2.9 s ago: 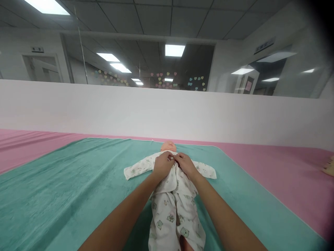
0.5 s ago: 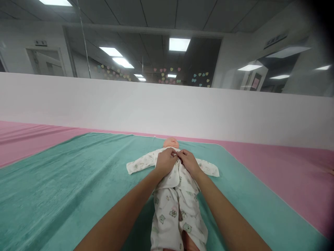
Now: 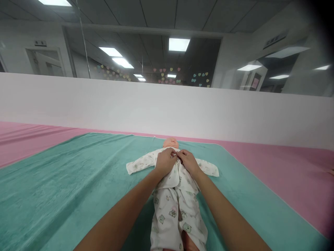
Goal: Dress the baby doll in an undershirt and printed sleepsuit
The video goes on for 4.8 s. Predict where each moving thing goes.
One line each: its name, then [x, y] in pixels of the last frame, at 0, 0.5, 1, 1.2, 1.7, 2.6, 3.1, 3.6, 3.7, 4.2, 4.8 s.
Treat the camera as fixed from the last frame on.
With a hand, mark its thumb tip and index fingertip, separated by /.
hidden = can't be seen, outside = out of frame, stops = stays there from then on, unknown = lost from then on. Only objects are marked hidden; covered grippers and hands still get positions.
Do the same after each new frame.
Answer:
left hand: [175, 156]/[176, 155] [174, 156]/[176, 155] [175, 156]/[176, 155] [174, 156]/[176, 155] [175, 156]/[176, 155] [175, 156]/[176, 155] [175, 155]/[177, 155] [175, 155]/[176, 155] [175, 155]/[177, 155] [175, 154]/[174, 157] [155, 156]/[154, 155]
right hand: [178, 152]/[179, 158] [178, 152]/[179, 158] [178, 152]/[179, 158] [178, 152]/[179, 158] [178, 153]/[179, 158] [178, 152]/[179, 158] [179, 152]/[180, 158] [178, 152]/[180, 159] [178, 152]/[180, 159] [181, 152]/[182, 159] [197, 160]/[199, 160]

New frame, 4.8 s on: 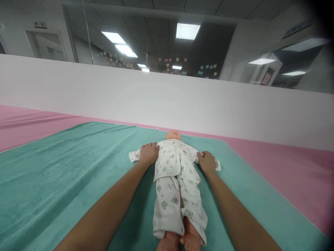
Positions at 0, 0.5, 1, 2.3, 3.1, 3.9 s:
white printed baby jacket: [175, 159] [175, 159] [176, 158] [182, 162] stops
white sleepsuit with grey-green print: [178, 195] [178, 195] [178, 195] [184, 203] [190, 208] [185, 204]
left hand: [159, 147]/[157, 146] [136, 151]/[133, 154] [127, 147]/[128, 146] [177, 249]/[178, 248] outside [166, 239]/[172, 221]
right hand: [201, 154]/[202, 154] [216, 160]/[219, 163] [224, 161]/[224, 157] outside outside outside

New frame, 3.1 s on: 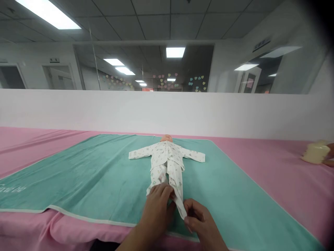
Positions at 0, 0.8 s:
left hand: [167, 203]/[173, 198] [153, 191]/[158, 184]
right hand: [187, 221]/[189, 219] [170, 201]/[170, 201]

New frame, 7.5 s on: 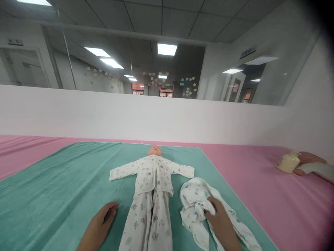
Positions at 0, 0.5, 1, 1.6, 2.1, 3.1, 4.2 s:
white baby garment with teal print: [208, 208] [207, 200] stops
left hand: [116, 208]/[119, 206] [143, 169]/[147, 163] [150, 159]/[155, 156] [153, 163]/[158, 158] [150, 171]/[155, 167] [149, 174]/[156, 167] [112, 175]/[116, 176]
right hand: [211, 207]/[211, 198] [162, 166]/[162, 165] [155, 156]/[155, 159] [158, 159]/[159, 156] [154, 170]/[156, 169] [160, 169]/[160, 173] [184, 171]/[185, 171]

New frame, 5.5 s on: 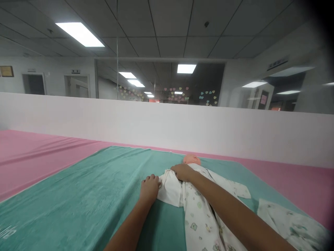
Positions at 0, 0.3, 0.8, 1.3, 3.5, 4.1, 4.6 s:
white printed baby jacket: [172, 188] [174, 189] [178, 190] [175, 196] [227, 196] [236, 203] [252, 203]
baby doll: [201, 190] [209, 194] [219, 194] [210, 197] [201, 190] [202, 196] [207, 195]
white sleepsuit with grey-green print: [207, 214] [218, 221] [229, 223] [223, 229] [220, 218] [218, 222] [228, 225]
left hand: [159, 183]/[158, 183] [152, 178]/[151, 181] [151, 180]/[149, 182] [165, 184]/[166, 175] [218, 172]/[214, 168] [226, 188]/[222, 181] [201, 178]/[194, 172]
right hand: [177, 175]/[174, 174] [177, 176]/[178, 171] [187, 166]/[188, 164] [171, 180]/[172, 174] [259, 187]/[250, 187] [262, 184]/[256, 186] [227, 195]/[218, 179]

